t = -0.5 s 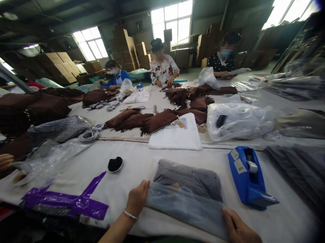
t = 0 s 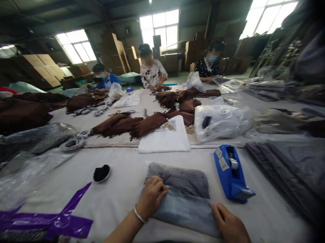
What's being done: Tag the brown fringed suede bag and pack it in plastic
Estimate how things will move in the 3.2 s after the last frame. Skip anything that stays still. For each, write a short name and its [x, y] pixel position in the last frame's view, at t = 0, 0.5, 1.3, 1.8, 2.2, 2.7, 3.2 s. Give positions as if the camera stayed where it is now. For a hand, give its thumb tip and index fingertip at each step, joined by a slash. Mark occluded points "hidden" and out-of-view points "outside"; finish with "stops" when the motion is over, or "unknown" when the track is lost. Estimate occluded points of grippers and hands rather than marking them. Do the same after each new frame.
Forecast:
clear plastic bag with dark suede pouch inside: [180, 195] [176, 192] [176, 191] [175, 192] [176, 192] [172, 193] [175, 193]
strip of clear tape: hidden [241, 179] [253, 197] [172, 185] hidden hidden hidden
left hand: [166, 192]/[164, 193] [164, 191]/[162, 192] [164, 190]/[162, 192] [163, 191]/[162, 192] [164, 190]/[163, 192] [146, 190]/[143, 192] [147, 188]/[145, 191]
right hand: [212, 209]/[211, 214] [251, 185]/[243, 184] [255, 203]/[265, 196] [191, 195]/[179, 177] [194, 187]/[192, 166] [164, 181]/[167, 190] [154, 189]/[160, 181]

